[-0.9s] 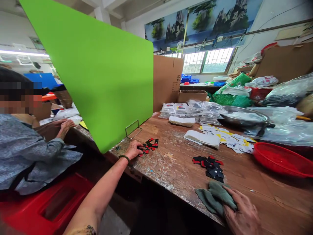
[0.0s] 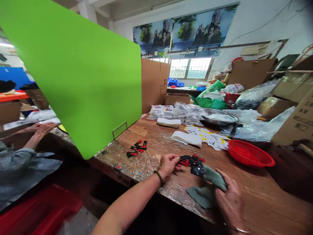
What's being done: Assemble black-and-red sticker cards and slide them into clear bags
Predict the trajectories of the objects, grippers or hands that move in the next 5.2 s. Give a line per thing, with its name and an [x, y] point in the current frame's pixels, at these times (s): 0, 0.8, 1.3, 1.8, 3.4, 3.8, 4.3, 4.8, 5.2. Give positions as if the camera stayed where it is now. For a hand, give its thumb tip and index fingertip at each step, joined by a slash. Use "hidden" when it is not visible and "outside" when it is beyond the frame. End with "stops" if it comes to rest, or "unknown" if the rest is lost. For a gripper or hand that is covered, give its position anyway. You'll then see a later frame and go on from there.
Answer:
grey-green cloth: [209, 185] [210, 193] [189, 180] [215, 196] [217, 198] [187, 174] [221, 199] [220, 200] [193, 179]
black-and-red sticker card: hidden [142, 140] [180, 162] hidden hidden hidden hidden hidden hidden
black-and-red sticker card: hidden hidden hidden hidden hidden hidden hidden [144, 145] [175, 169]
left hand: [180, 157]/[181, 159] [143, 142]/[145, 143] [181, 163]/[178, 162] [153, 145]/[153, 144] unknown
right hand: [218, 189]/[215, 171] [223, 201]/[219, 182] [195, 184]/[189, 167] [224, 204]/[221, 185] [229, 205]/[225, 187] [197, 185]/[192, 164] [231, 203]/[226, 185] [231, 206]/[227, 188] [200, 189]/[195, 168]

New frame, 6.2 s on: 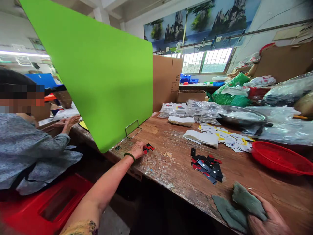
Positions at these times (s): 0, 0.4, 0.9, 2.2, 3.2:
grey-green cloth: [241, 206] [240, 206] [213, 182] [224, 210] [232, 197]
black-and-red sticker card: [145, 148] [145, 151] [161, 159] [185, 154] hidden
black-and-red sticker card: hidden hidden hidden [152, 151] [195, 154]
left hand: [145, 153]/[146, 151] [145, 149]/[146, 148] [162, 156]/[160, 155] [152, 156]/[155, 152] [202, 157]/[201, 152]
right hand: [251, 211]/[249, 193] [252, 211]/[249, 194] [218, 193]/[215, 171] [233, 214]/[224, 193] [242, 199]/[237, 182]

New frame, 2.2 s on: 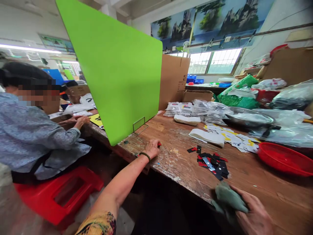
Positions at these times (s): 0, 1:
grey-green cloth: [228, 201] [237, 190]
black-and-red sticker card: [159, 146] [201, 150]
left hand: [160, 150]/[162, 147] [208, 153]/[207, 148]
right hand: [237, 204]/[229, 187] [247, 191]/[242, 177]

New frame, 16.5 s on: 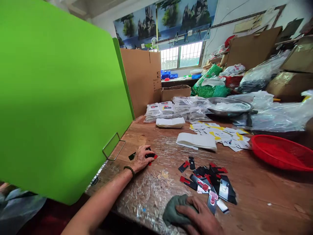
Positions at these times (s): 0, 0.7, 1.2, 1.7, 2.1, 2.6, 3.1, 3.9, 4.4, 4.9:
grey-green cloth: [177, 211] [171, 208] [231, 231] [213, 234] [194, 212] [180, 211] [172, 202] [192, 198] [204, 222] [198, 219]
black-and-red sticker card: [151, 156] [169, 192] [186, 167] stops
black-and-red sticker card: hidden hidden hidden [147, 150] [139, 154] [139, 161] [159, 177] [184, 181] [176, 178] [176, 178]
left hand: [154, 159]/[154, 155] [175, 202]/[168, 194] [184, 162]/[184, 160] [150, 151]/[149, 151] [141, 150]/[137, 149] [139, 160]/[134, 157] [159, 174]/[153, 168] [190, 187]/[182, 184] [164, 157]/[166, 155] [148, 149]/[147, 150]
right hand: [185, 220]/[177, 211] [176, 214]/[173, 210] outside/[239, 226] outside/[217, 233] [202, 222]/[193, 202] [187, 218]/[179, 194] [173, 206]/[166, 187] [198, 206]/[190, 188] [206, 224]/[199, 206] [201, 221]/[196, 205]

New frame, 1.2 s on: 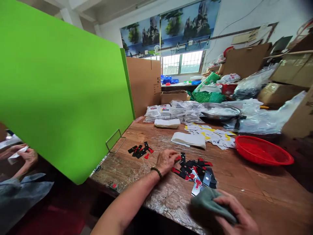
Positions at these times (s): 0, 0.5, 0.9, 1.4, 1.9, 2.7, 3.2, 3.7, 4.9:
grey-green cloth: [208, 206] [194, 209] [179, 190] [168, 189] [162, 181] [178, 178] [187, 198] [183, 198] [190, 197]
black-and-red sticker card: hidden [145, 145] [137, 147] [137, 152] [153, 164] [172, 166] [167, 167] stops
black-and-red sticker card: hidden hidden hidden hidden hidden hidden hidden [143, 144] [185, 171]
left hand: [176, 155]/[176, 154] [147, 146]/[146, 146] [140, 143]/[136, 143] [137, 150]/[133, 149] [153, 159]/[149, 156] [176, 168]/[170, 168] [159, 151]/[160, 149] [146, 144]/[145, 144] [151, 149]/[151, 149]
right hand: [214, 209]/[214, 203] [199, 214]/[197, 209] [184, 196]/[179, 182] [173, 194]/[169, 177] [162, 184]/[158, 171] [182, 183]/[176, 170] [188, 199]/[184, 187] [185, 198]/[182, 188] [190, 193]/[187, 186]

